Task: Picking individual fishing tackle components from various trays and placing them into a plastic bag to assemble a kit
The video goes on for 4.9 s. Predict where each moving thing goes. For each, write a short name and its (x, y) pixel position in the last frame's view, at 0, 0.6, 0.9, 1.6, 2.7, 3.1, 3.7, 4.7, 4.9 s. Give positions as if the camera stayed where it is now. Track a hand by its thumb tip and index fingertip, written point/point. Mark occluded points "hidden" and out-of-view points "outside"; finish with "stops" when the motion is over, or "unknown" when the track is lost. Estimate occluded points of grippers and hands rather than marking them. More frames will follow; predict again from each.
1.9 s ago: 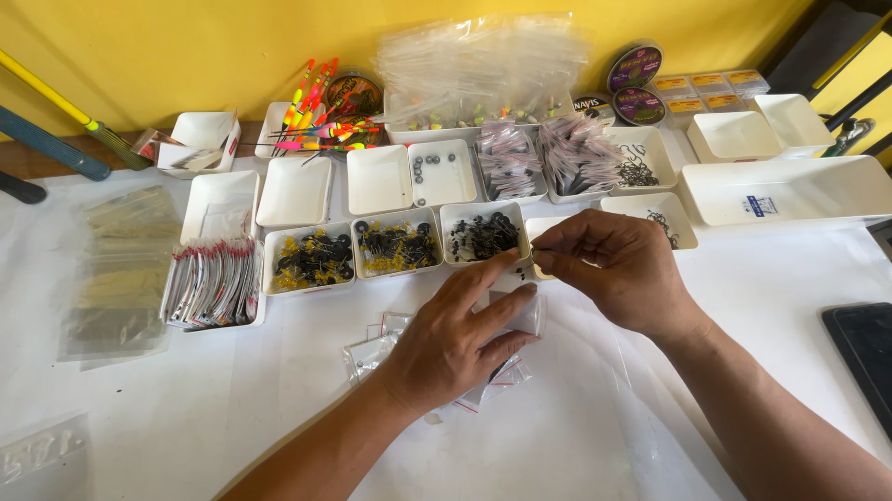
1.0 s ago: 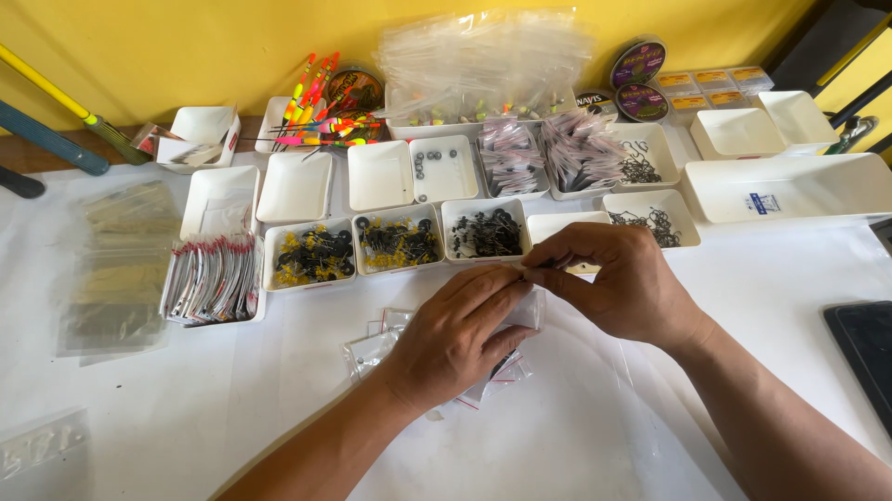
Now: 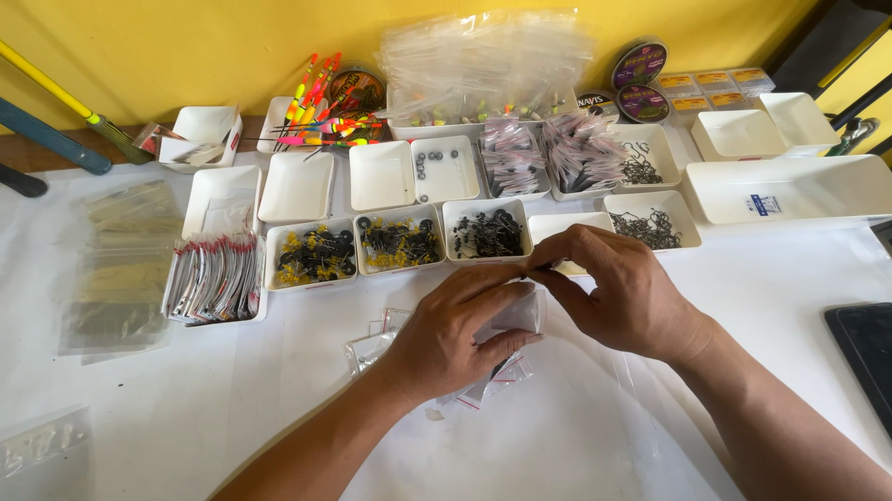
small clear zip bag with white card: (514, 312) (496, 286) (491, 286) (495, 293) (498, 283) (493, 289) (487, 285) (596, 123) (573, 104)
black sinker and swivel rig: (527, 271) (559, 242) (548, 253) (523, 271) (508, 279) (494, 286) (490, 286) hidden hidden
left hand: (535, 333)/(535, 290) (512, 300)/(504, 260) (507, 298)/(497, 263) (517, 301)/(504, 270) (515, 299)/(501, 263) (515, 299)/(499, 265) (503, 290)/(494, 264) (516, 296)/(493, 241) (514, 295)/(494, 241)
right hand: (538, 273)/(532, 258) (558, 253)/(580, 211) (542, 265)/(564, 218) (519, 284)/(536, 247) (525, 279)/(532, 252) (517, 288)/(522, 255) (498, 291)/(508, 277) (597, 128)/(605, 110) (577, 109)/(587, 94)

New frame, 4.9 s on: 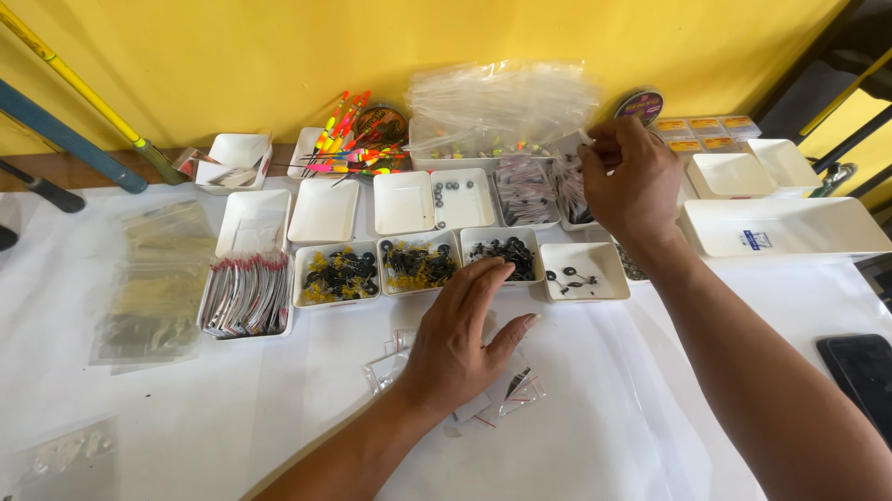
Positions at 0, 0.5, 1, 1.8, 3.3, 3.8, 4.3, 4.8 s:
small clear zip bag with white card: (583, 145) (571, 149) (564, 166) (574, 170) hidden hidden hidden hidden
left hand: (532, 316)/(514, 266) (531, 317)/(513, 266) (529, 316)/(513, 268) (529, 317)/(514, 269) (534, 325)/(511, 264) (532, 322)/(519, 265) (526, 320)/(527, 276) (536, 322)/(536, 277)
right hand: (586, 149)/(596, 137) (571, 159)/(577, 149) (572, 171)/(569, 166) (573, 167)/(576, 162) (527, 313)/(542, 309) (524, 325)/(530, 315) (524, 328)/(522, 307) (545, 306)/(531, 314)

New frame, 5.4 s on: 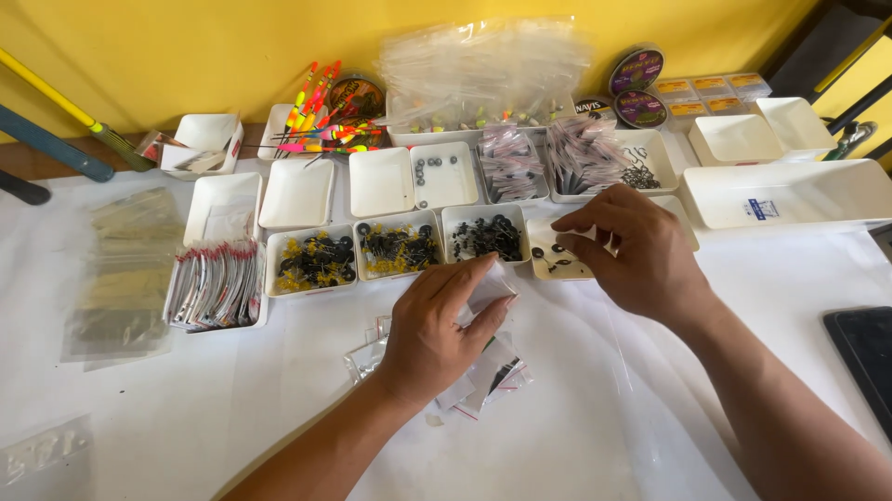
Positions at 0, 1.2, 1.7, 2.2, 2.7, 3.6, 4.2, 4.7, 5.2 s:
small clear zip bag with white card: (491, 289) (502, 298) (511, 301) (510, 299) (509, 300) (485, 281) stops
black sinker and swivel rig: (538, 253) (562, 223) (534, 245) (521, 259) (527, 257) (548, 244) (531, 257) (510, 271) (500, 270)
left hand: (510, 297)/(497, 256) (517, 311)/(514, 265) (527, 324)/(536, 280) (527, 318)/(533, 275) (525, 318)/(526, 273) (505, 293)/(492, 252) stops
right hand: (568, 238)/(563, 226) (567, 223)/(574, 211) (533, 250)/(538, 231) (528, 260)/(536, 243) (533, 261)/(528, 242) (542, 251)/(555, 231) (537, 267)/(551, 241) (523, 280)/(534, 244) (522, 267)/(513, 254)

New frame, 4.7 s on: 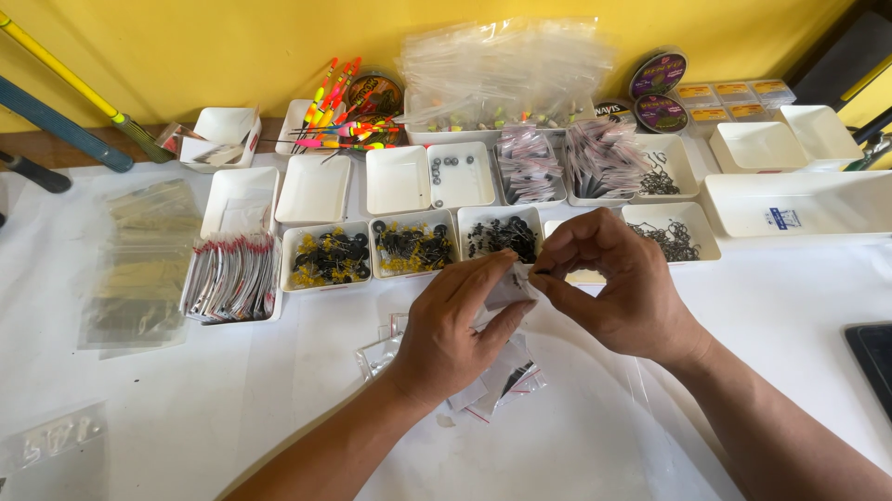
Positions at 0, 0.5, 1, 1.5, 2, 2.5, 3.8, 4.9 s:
small clear zip bag with white card: (510, 287) (508, 282) (508, 287) (502, 288) (543, 253) (573, 120) (576, 130) hidden
black sinker and swivel rig: (527, 274) (517, 273) (508, 283) (504, 283) (549, 249) (578, 117) hidden hidden
left hand: (528, 301)/(516, 257) (524, 296)/(509, 258) (528, 296)/(516, 263) (527, 298)/(514, 260) (524, 294)/(494, 230) (521, 298)/(499, 241) (513, 292)/(497, 241) (476, 283)/(494, 242)
right hand: (540, 283)/(553, 248) (540, 271)/(530, 256) (533, 285)/(533, 256) (518, 284)/(529, 279) (569, 250)/(571, 234) (588, 122)/(588, 94) (582, 122)/(574, 109) (537, 346)/(524, 315)

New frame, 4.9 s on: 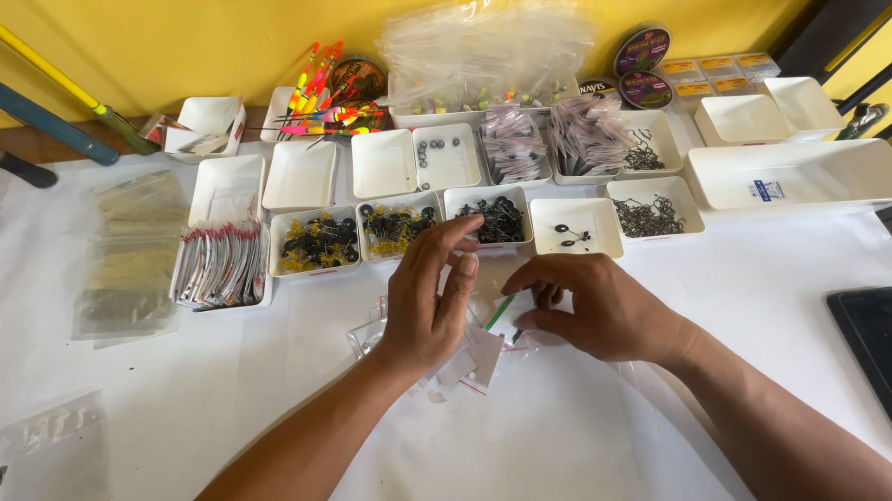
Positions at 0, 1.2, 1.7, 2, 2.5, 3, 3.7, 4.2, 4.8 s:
small clear zip bag with red seal: (510, 317) (517, 252) (511, 273) (503, 279) (508, 284) (510, 280) (517, 287) (504, 277) (514, 285)
left hand: (461, 261)/(478, 221) (503, 284)/(499, 242) (489, 257)/(501, 253) (513, 276)/(509, 264) (541, 317)/(519, 248) (527, 298)/(517, 255) (535, 304)/(531, 260) (525, 289)/(508, 248) (532, 302)/(530, 258)
right hand: (524, 323)/(511, 293) (528, 270)/(542, 263) (520, 278)/(519, 262) (514, 279)/(516, 266) (524, 272)/(528, 274) (536, 250)/(536, 258) (526, 290)/(525, 252) (603, 208)/(604, 201) (570, 219)/(569, 208)

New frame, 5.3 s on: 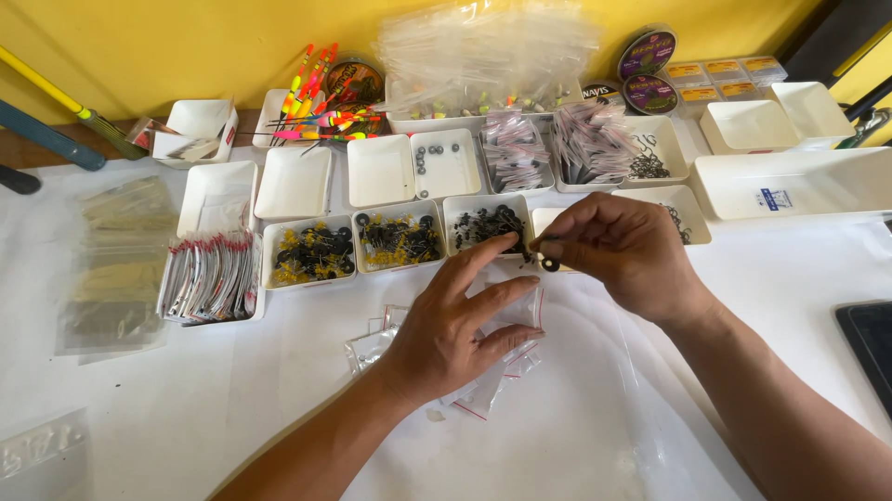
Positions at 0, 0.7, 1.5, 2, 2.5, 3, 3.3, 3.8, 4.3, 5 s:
small clear zip bag with red seal: (516, 306) (514, 308) (510, 305) (508, 303) (503, 296) (512, 311) (518, 324) (518, 320) (517, 314) (507, 298)
black sinker and swivel rig: (544, 260) (527, 268) (535, 249) (532, 265) (569, 239) (583, 236) (582, 237) (568, 254) (541, 269) (532, 265)
left hand: (536, 327)/(536, 282) (532, 320)/(532, 280) (533, 328)/(528, 272) (531, 326)/(528, 273) (525, 312)/(520, 260) (538, 336)/(533, 282) (545, 353)/(540, 296) (541, 347)/(538, 295) (539, 340)/(544, 286) (532, 321)/(527, 271)
right hand: (542, 253)/(545, 232) (525, 288)/(543, 272) (554, 252)/(564, 246) (551, 263)/(551, 260) (579, 240)/(586, 226) (593, 229)/(581, 219) (560, 270)/(552, 232) (576, 254)/(588, 252) (550, 280)/(538, 266) (543, 273)/(542, 245)

